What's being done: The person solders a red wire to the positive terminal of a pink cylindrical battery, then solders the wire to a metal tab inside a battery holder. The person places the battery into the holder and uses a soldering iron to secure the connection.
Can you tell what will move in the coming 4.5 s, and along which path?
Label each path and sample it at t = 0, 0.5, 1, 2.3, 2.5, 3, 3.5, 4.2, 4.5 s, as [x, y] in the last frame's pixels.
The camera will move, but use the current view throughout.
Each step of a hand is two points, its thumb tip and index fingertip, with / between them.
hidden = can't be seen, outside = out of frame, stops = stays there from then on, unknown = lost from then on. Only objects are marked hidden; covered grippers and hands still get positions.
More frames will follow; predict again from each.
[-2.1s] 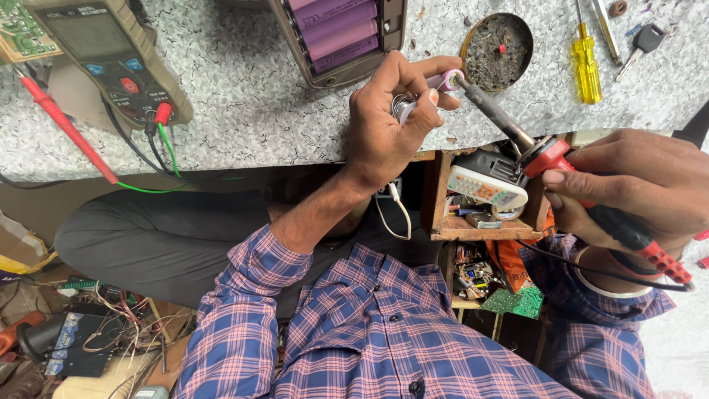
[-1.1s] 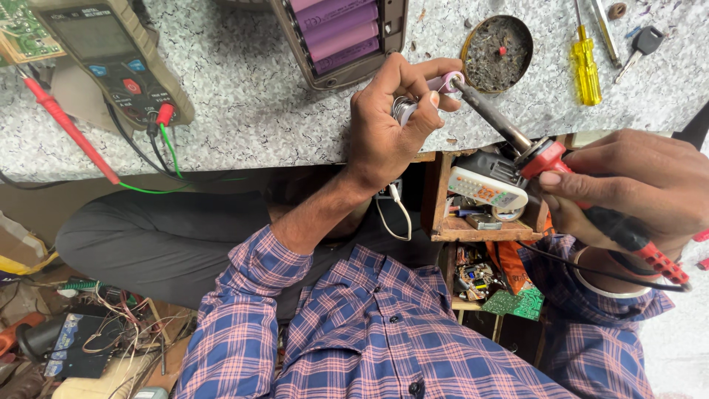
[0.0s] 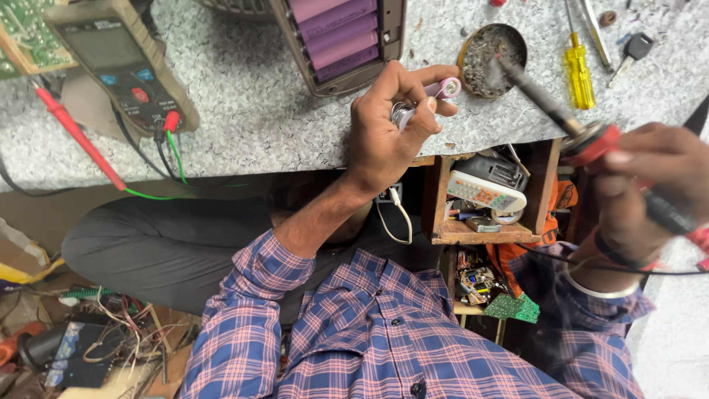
red and black soldering iron: [592, 145] [708, 95] [697, 36] [701, 21] stops
small solder wire spool: [403, 115] [390, 117] [391, 117] [287, 110] [272, 109] stops
short red wire: hidden outside outside hidden hidden [534, 56] [527, 66] [516, 81] [514, 84]
left hand: [433, 101]/[424, 104] [420, 104]/[411, 105] [423, 103]/[413, 105] [281, 108]/[261, 79] [297, 105]/[257, 71] [372, 138]/[351, 112] [517, 100]/[513, 89] [510, 92]/[507, 89] [506, 97]/[508, 85]
right hand: [607, 175]/[600, 157] outside [688, 77]/[705, 42] outside outside/[540, 3] [534, 68]/[524, 77] [495, 109]/[499, 107] [524, 82]/[523, 88] [524, 78]/[525, 82]

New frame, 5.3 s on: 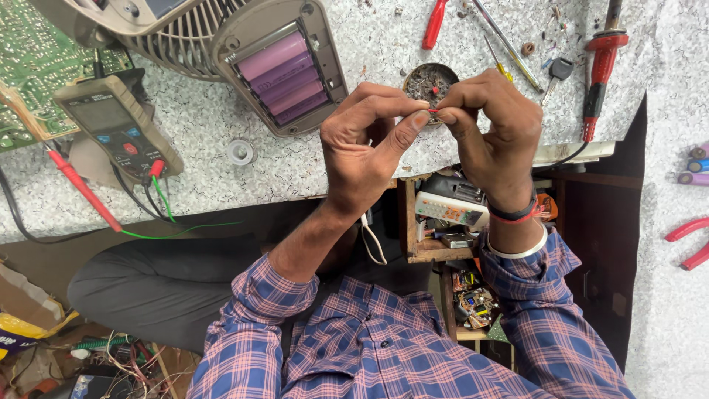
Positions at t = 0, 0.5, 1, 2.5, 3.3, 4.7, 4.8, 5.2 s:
short red wire: [433, 111] [435, 108] [437, 115] [467, 76] [442, 98] hidden hidden hidden
left hand: [423, 119]/[420, 115] [425, 118]/[423, 108] [426, 125]/[424, 114] [446, 146]/[443, 110] [444, 125]/[412, 49] [430, 117]/[430, 70] stops
right hand: [436, 106]/[448, 108] [426, 114]/[448, 103] [436, 115]/[447, 107] [475, 79]/[474, 79] [451, 102]/[453, 94] [456, 102]/[450, 94] [456, 101]/[451, 94] [453, 101]/[444, 97]

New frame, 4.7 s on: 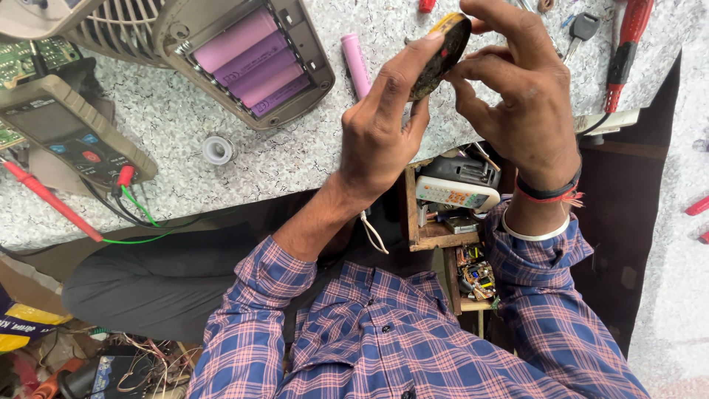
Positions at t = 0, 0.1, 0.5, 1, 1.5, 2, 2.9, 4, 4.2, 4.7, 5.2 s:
short red wire: hidden hidden hidden hidden hidden hidden [469, 57] [440, 89] [438, 83] [437, 80] [488, 34]
round metal flux tin: [440, 57] [440, 57] [441, 56] [442, 54] [442, 56] [441, 55] [426, 48] [439, 67] stops
left hand: [430, 95]/[428, 44] [431, 93]/[432, 44] [426, 90]/[434, 43] [426, 89]/[433, 48] [428, 89]/[439, 46] [428, 90]/[437, 48] [428, 93]/[410, 34] [430, 98]/[424, 87] [430, 92]/[422, 84] [427, 91]/[423, 81] [459, 112]/[421, 12]
right hand: [460, 78]/[452, 70] [459, 76]/[454, 69] [456, 76]/[445, 73] [451, 78]/[449, 74] [446, 77]/[449, 73] [445, 79]/[447, 75] [476, 56]/[485, 50] [448, 92]/[464, 34] [444, 89]/[469, 22] [445, 90]/[449, 76] [491, 37]/[504, 42]

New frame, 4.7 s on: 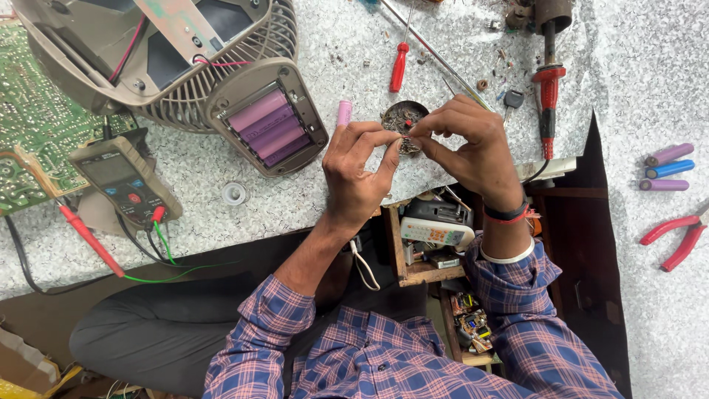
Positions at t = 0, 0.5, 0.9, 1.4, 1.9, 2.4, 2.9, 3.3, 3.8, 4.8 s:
short red wire: [405, 135] [441, 103] [423, 113] [408, 123] [423, 136] hidden hidden hidden hidden [422, 131]
round metal flux tin: [405, 125] [405, 125] [403, 127] [407, 127] [406, 117] [417, 113] [418, 113] [420, 112] [419, 112] [401, 116]
left hand: [399, 143]/[395, 135] [430, 162]/[389, 90] [420, 158]/[365, 87] [417, 163]/[365, 93] [417, 150]/[385, 111] [400, 148]/[409, 128] [403, 147]/[412, 127] [401, 148]/[412, 128] [402, 149]/[413, 130] [407, 145]/[382, 113]
right hand: [413, 142]/[415, 131] [444, 105]/[454, 108] [427, 116]/[435, 115] [409, 128]/[418, 116] [424, 136]/[432, 132] [431, 134]/[431, 126] [431, 136]/[432, 128] [431, 136]/[432, 125] [428, 136]/[430, 127] [425, 132]/[431, 126]

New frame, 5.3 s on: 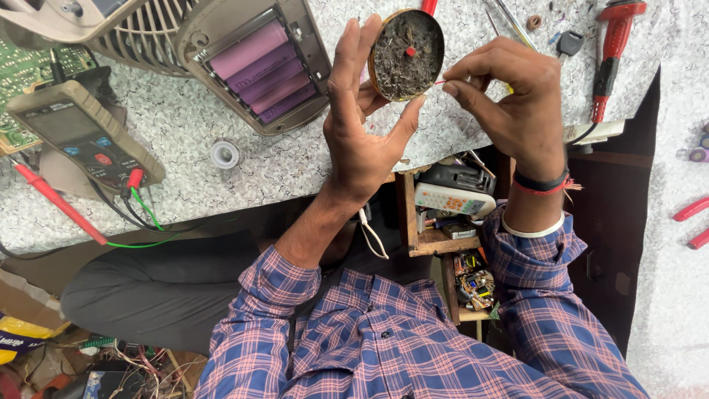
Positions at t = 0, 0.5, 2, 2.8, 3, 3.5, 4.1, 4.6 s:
short red wire: [440, 82] [495, 62] [453, 98] [443, 98] [435, 102] [435, 101] [442, 71] [433, 94]
round metal flux tin: [407, 55] [411, 57] [423, 67] stops
left hand: [425, 99]/[350, 39] [427, 98]/[368, 39] [441, 121]/[435, 105] [432, 114]/[425, 103] [429, 112]/[421, 100] [428, 111]/[421, 102] [420, 103]/[416, 94] [426, 109]/[416, 87]
right hand: [444, 85]/[451, 81] [489, 60]/[491, 63] [464, 91]/[460, 94] [441, 94]/[447, 97] [435, 111]/[439, 100] [438, 103]/[447, 103] [453, 71]/[449, 64] [443, 95]/[449, 74]

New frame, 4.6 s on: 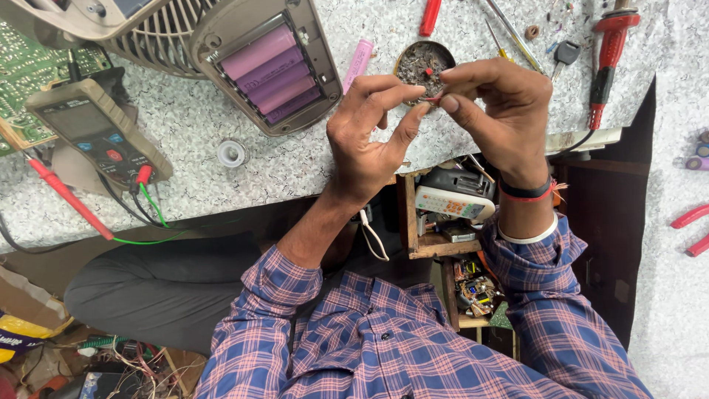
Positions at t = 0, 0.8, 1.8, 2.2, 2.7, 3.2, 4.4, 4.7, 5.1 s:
short red wire: [434, 99] [430, 97] [428, 110] [432, 112] [433, 113] [434, 107] [448, 110] stops
left hand: [427, 112]/[418, 91] [421, 109]/[409, 92] [428, 117]/[426, 99] [431, 118]/[429, 99] [425, 122]/[422, 96] [429, 117]/[421, 95] [435, 123]/[436, 108] stops
right hand: [443, 99]/[450, 80] [429, 98]/[436, 86] [432, 114]/[436, 100] [431, 115]/[437, 106] [432, 117]/[437, 105] [432, 112]/[440, 96] [455, 109]/[460, 106] [456, 114]/[461, 107] [455, 117]/[461, 113]

